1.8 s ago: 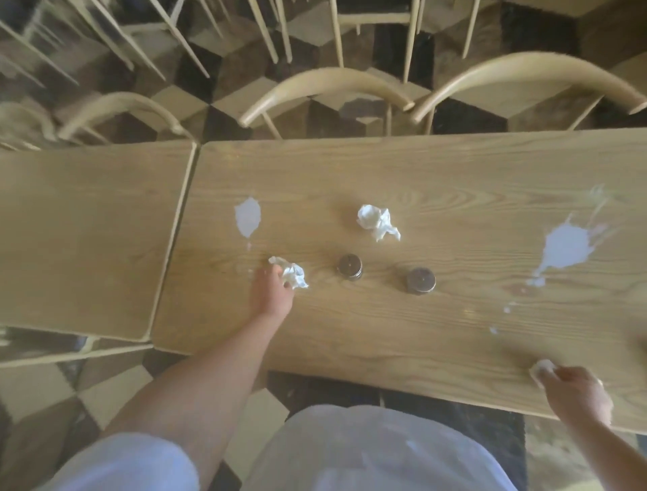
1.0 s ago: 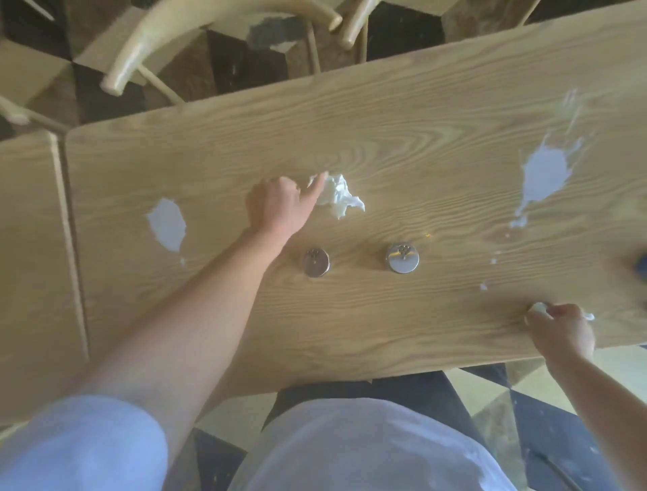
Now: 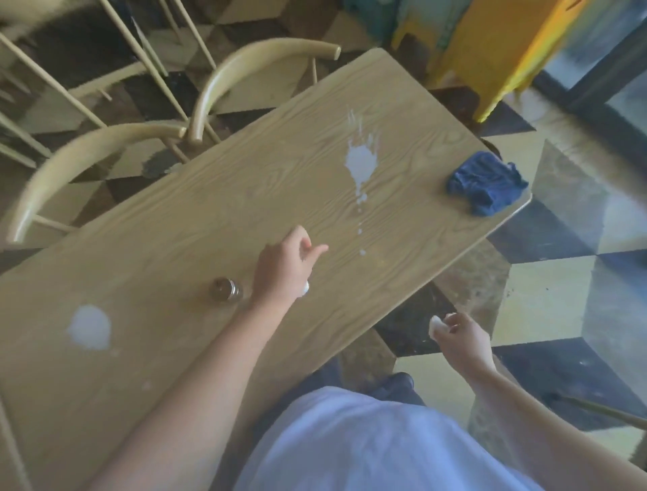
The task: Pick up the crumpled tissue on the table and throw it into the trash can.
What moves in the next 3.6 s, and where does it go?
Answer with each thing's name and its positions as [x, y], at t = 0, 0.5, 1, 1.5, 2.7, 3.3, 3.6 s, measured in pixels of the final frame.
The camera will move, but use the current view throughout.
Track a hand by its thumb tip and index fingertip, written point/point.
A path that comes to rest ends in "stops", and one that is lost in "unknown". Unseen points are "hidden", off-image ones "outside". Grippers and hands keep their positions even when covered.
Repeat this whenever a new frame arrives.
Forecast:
crumpled white tissue: [438, 327] [601, 403] outside outside outside [505, 152] [491, 143]
crumpled white tissue: [304, 289] [413, 269] [503, 254] [578, 240] [557, 138] [494, 167] [487, 153]
left hand: [325, 245]/[304, 253] [524, 354]/[505, 329] [568, 302]/[586, 303] [584, 237]/[583, 242] [560, 132]/[551, 133] [495, 169]/[494, 167] [503, 160]/[482, 156]
right hand: [437, 320]/[442, 330] [610, 411]/[606, 411] outside outside outside [511, 150]/[510, 150] [509, 152]/[497, 143]

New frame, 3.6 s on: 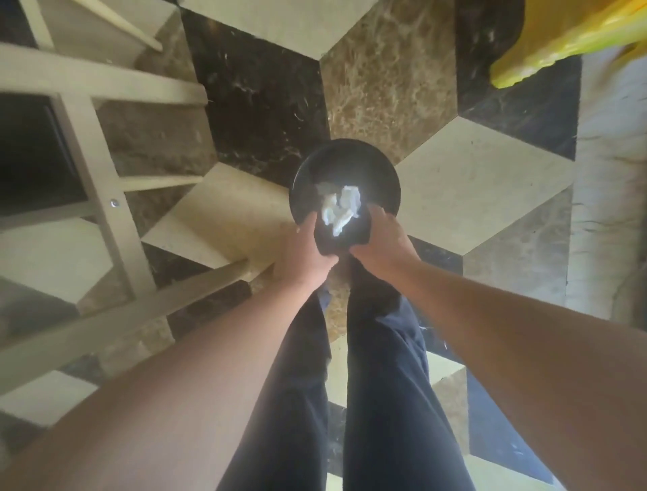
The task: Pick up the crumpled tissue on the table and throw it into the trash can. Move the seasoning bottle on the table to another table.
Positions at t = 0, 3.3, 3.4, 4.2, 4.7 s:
left hand: [335, 253]/[317, 217] outside outside outside outside
right hand: [358, 244]/[369, 202] outside outside outside outside

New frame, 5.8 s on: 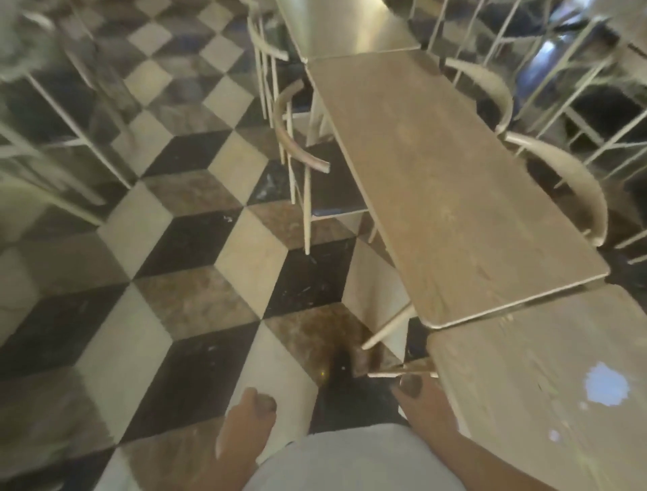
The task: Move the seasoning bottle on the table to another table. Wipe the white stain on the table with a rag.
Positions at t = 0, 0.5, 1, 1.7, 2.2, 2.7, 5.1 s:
metal-lidded seasoning shaker: [264, 406] [295, 271] [316, 179] [394, 149] [469, 158] [483, 154] [447, 165]
metal-lidded seasoning shaker: [408, 385] [413, 300] [417, 236] [429, 229] [481, 224] [485, 230] [479, 228]

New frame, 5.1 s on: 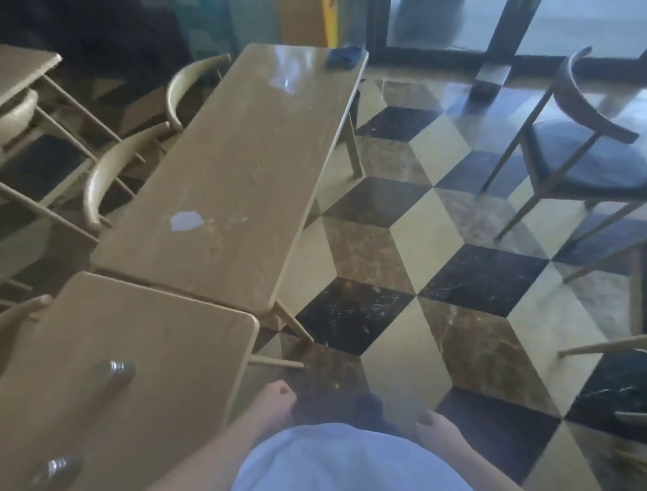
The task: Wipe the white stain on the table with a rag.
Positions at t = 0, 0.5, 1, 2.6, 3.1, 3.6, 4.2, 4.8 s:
blue rag: [345, 58] [345, 58] [345, 58] [345, 58] [345, 58] [345, 56] [346, 56] [315, 64]
left hand: [290, 394]/[291, 403] [337, 341]/[340, 346] [368, 240]/[365, 246] [343, 123]/[346, 119] unknown

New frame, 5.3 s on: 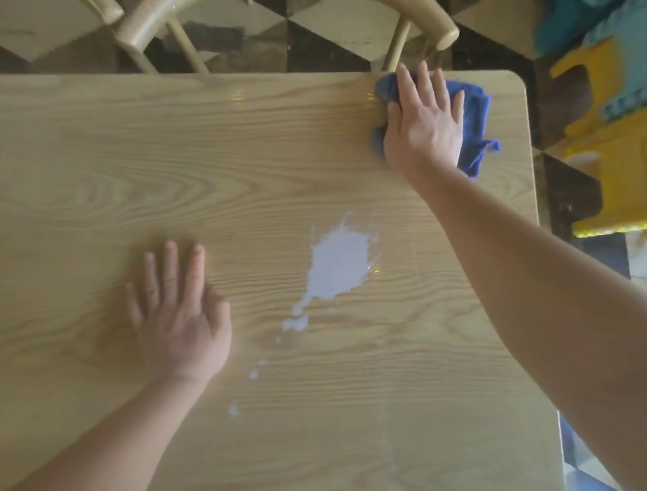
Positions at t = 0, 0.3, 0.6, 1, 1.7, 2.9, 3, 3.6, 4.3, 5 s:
blue rag: [435, 123] [429, 304] [381, 470] [428, 212] [415, 231] [372, 119] [370, 146] [334, 443] [303, 107] [435, 195]
left hand: [210, 296]/[191, 250] [212, 295]/[194, 249] [211, 296]/[192, 251] [212, 299]/[193, 253] [213, 297]/[193, 250] [168, 408]/[145, 360] [168, 409]/[147, 360] stops
right hand: [400, 106]/[404, 71] [389, 290]/[399, 248] [341, 455]/[347, 409] [388, 199]/[394, 162] [374, 220]/[387, 181] [334, 106]/[348, 73] [330, 134]/[345, 98] [299, 423]/[319, 377] [255, 93]/[274, 59] [397, 180]/[414, 147]

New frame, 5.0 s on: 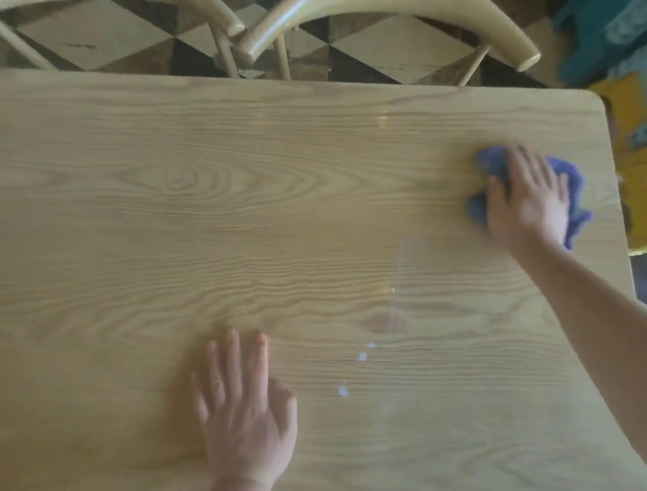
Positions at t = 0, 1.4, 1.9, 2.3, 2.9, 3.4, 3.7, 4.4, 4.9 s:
blue rag: [529, 197] [521, 312] [495, 404] [314, 281] [365, 425] [611, 472] [579, 460] [282, 447] [125, 456]
left hand: [278, 389]/[255, 339] [273, 388]/[252, 337] [275, 390]/[252, 338] [270, 387]/[255, 338] [252, 478]/[238, 426] outside/[378, 456] outside/[376, 467] outside outside
right hand: [496, 182]/[508, 154] [484, 303]/[500, 264] [465, 368]/[505, 348] [271, 299]/[278, 251] [337, 470]/[323, 418] [563, 475]/[568, 422] [537, 479]/[531, 421] outside/[234, 439] outside/[75, 453]

